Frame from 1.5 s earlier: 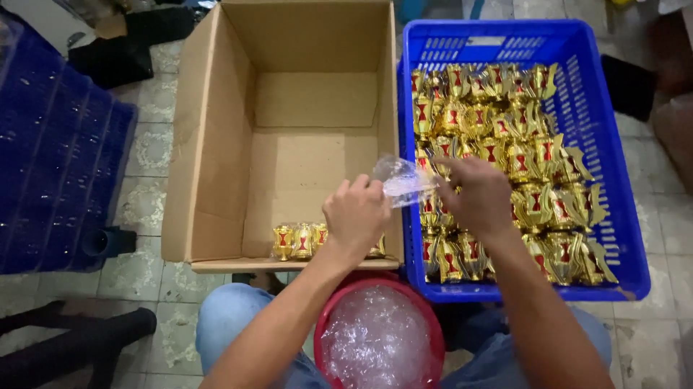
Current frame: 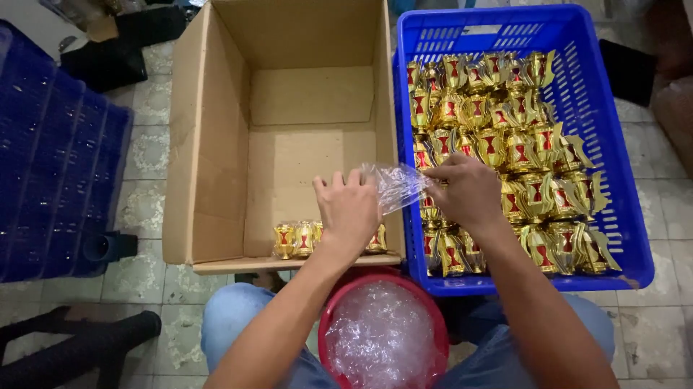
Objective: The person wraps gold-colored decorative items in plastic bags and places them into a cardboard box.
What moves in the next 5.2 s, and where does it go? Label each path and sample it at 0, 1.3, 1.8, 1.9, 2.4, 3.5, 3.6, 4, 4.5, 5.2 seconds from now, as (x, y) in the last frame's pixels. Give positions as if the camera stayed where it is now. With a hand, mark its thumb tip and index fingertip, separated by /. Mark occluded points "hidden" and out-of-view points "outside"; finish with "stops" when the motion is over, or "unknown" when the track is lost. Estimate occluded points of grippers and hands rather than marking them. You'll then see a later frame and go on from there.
clear plastic bag: (396, 187) (420, 201) (396, 189) (390, 183) (389, 178) (380, 187) (381, 187) (376, 189) (380, 196) (381, 205)
gold trophy ornament with red mark: (430, 211) (430, 211) (430, 211) (430, 211) (430, 211) (430, 211) (430, 211) (455, 187) (444, 185) (416, 192)
left hand: (373, 199)/(367, 188) (416, 221)/(426, 159) (401, 203)/(405, 137) (398, 199)/(393, 131) (388, 193)/(388, 134) (376, 213)/(379, 147) (377, 209)/(377, 146) (374, 214)/(372, 147) (380, 214)/(383, 156) (384, 213)/(394, 161)
right hand: (430, 180)/(424, 175) (436, 185)/(435, 173) (417, 219)/(411, 209) (419, 211)/(414, 204) (500, 177)/(503, 159) (428, 207)/(438, 189) (427, 205)/(440, 191) (448, 193)/(452, 171) (445, 203)/(464, 152) (427, 207)/(435, 165)

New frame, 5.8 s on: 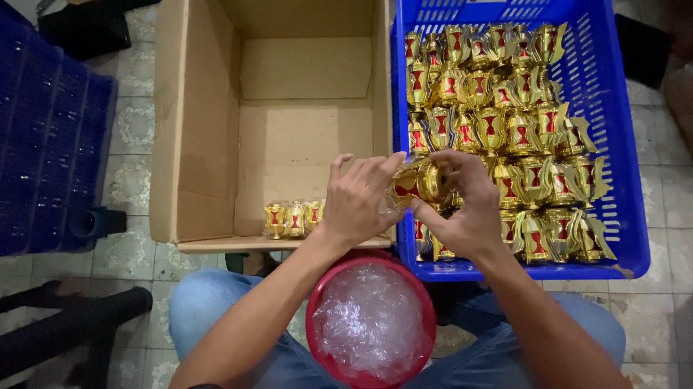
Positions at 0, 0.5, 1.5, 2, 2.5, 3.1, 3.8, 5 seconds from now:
clear plastic bag: (392, 200) (372, 238) (374, 248) (377, 243) (395, 251) (412, 244) (402, 218) (424, 203)
gold trophy ornament with red mark: (417, 184) (402, 179) (393, 201) (393, 200) (400, 218) (408, 217) (414, 201) (408, 221)
left hand: (407, 197)/(407, 149) (412, 201)/(403, 143) (405, 201)/(405, 166) (409, 199)/(408, 167) (407, 204)/(407, 187) (379, 183)/(399, 179) (401, 178)/(404, 178) (405, 245)/(409, 200)
right hand: (416, 199)/(434, 156) (418, 211)/(438, 166) (418, 202)/(430, 183) (418, 198)/(426, 195) (435, 196)/(432, 178) (426, 206)/(428, 190) (448, 202)/(449, 202) (427, 206)/(433, 188)

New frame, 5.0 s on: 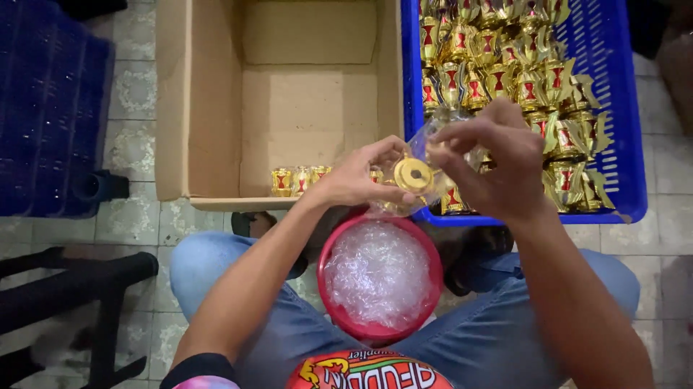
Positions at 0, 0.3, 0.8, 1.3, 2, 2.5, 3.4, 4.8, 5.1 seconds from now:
clear plastic bag: (428, 157) (434, 181) (440, 194) (413, 143) (387, 159) (369, 168) (363, 170) (366, 154) (360, 165)
gold trophy ornament with red mark: (410, 178) (389, 212) (395, 199) (391, 179) (391, 183) (386, 190) (378, 188) (385, 180) (373, 190)
left hand: (407, 201)/(411, 159) (394, 207)/(411, 183) (393, 219)/(401, 182) (395, 181)/(392, 145) (386, 152)/(364, 141) (356, 171)/(339, 168) (353, 175)/(339, 176) (345, 143)/(342, 168) (355, 159)/(337, 166)
right hand: (432, 157)/(437, 137) (501, 149)/(524, 183) (473, 166)/(481, 152) (419, 217)/(417, 164) (380, 192)/(391, 176) (382, 201)/(373, 172) (378, 201)/(367, 177) (379, 192)/(372, 169) (371, 203)/(367, 183)

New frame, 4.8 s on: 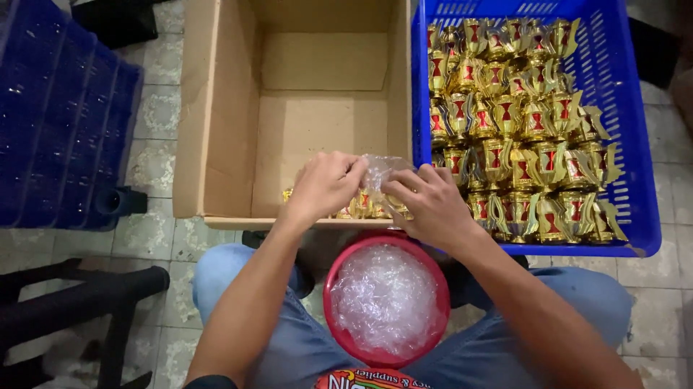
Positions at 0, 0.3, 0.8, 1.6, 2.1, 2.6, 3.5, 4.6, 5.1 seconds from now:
clear plastic bag: (382, 176) (376, 186) (377, 189) (380, 187) (382, 181) (391, 181) (387, 181) (411, 171) (426, 185)
gold trophy ornament with red mark: (398, 202) (386, 211) (393, 206) (386, 209) (391, 212) (390, 211) (389, 205) (392, 177) (413, 196)
left hand: (363, 166)/(359, 189) (371, 181)/(354, 187) (355, 193)/(355, 182) (363, 176)/(355, 182) (371, 178)/(363, 182) (385, 177)/(372, 176) (373, 175)/(369, 175) (387, 207)/(392, 133) (392, 192)/(415, 158)
right hand: (392, 213)/(386, 191) (384, 223)/(381, 204) (393, 216)/(388, 194) (387, 221)/(383, 200) (383, 213)/(379, 191) (386, 229)/(393, 192) (387, 221)/(386, 186) (389, 202)/(408, 189) (407, 225)/(429, 225)

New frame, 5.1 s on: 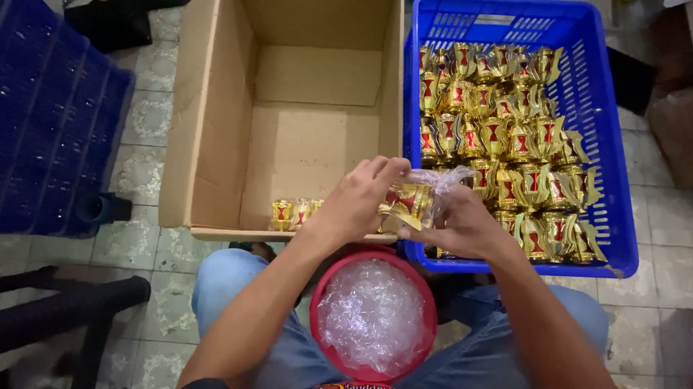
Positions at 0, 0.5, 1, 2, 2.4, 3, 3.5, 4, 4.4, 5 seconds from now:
clear plastic bag: (420, 194) (428, 178) (429, 173) (417, 189) (412, 184) (422, 187) (415, 186) (409, 184) (408, 189) (409, 184)
gold trophy ornament with red mark: (407, 204) (415, 185) (414, 183) (413, 194) (408, 189) (418, 191) (412, 188) stops
left hand: (386, 201)/(409, 168) (411, 200)/(406, 164) (411, 209)/(407, 161) (428, 197)/(409, 169) (418, 197)/(396, 167) (432, 212)/(415, 155) (428, 202)/(414, 150) (412, 210)/(411, 151) (410, 215)/(411, 161) (412, 210)/(411, 158)
right hand: (402, 233)/(423, 233) (426, 214)/(433, 180) (403, 221)/(419, 157) (446, 168)/(437, 187) (446, 177)/(427, 170) (448, 176)/(455, 184) (442, 181)/(435, 170) (437, 185)/(422, 154) (429, 177)/(424, 180) (416, 174)/(428, 187)

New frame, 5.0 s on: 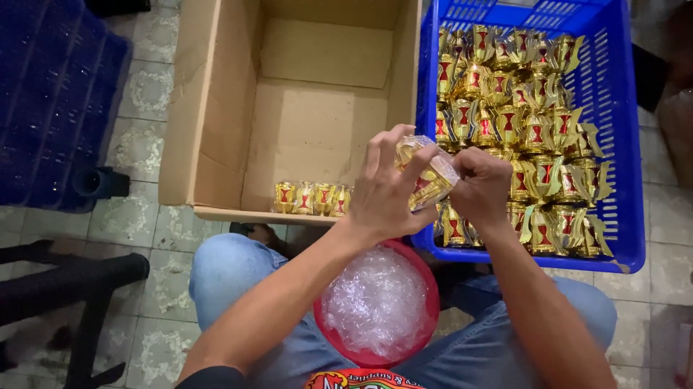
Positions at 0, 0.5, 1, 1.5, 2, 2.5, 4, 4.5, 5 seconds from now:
clear plastic bag: (429, 173) (430, 184) (423, 168) (406, 161) (402, 158) (345, 174) (262, 175) (266, 176) (257, 169)
gold trophy ornament with red mark: (426, 176) (427, 187) (420, 171) (403, 163) (402, 161) (345, 174) (262, 175) (266, 176) (257, 169)
left hand: (429, 200)/(437, 146) (426, 212)/(438, 157) (429, 193)/(421, 139) (429, 183)/(394, 130) (445, 200)/(409, 151) (457, 219)/(440, 212) unknown
right hand: (435, 162)/(446, 177) (432, 167)/(437, 167) (445, 164)/(441, 160) (413, 198)/(428, 158) (422, 197)/(443, 163) (354, 161)/(360, 161) (271, 186)/(274, 179) (283, 186)/(279, 180) (328, 147)/(318, 140)

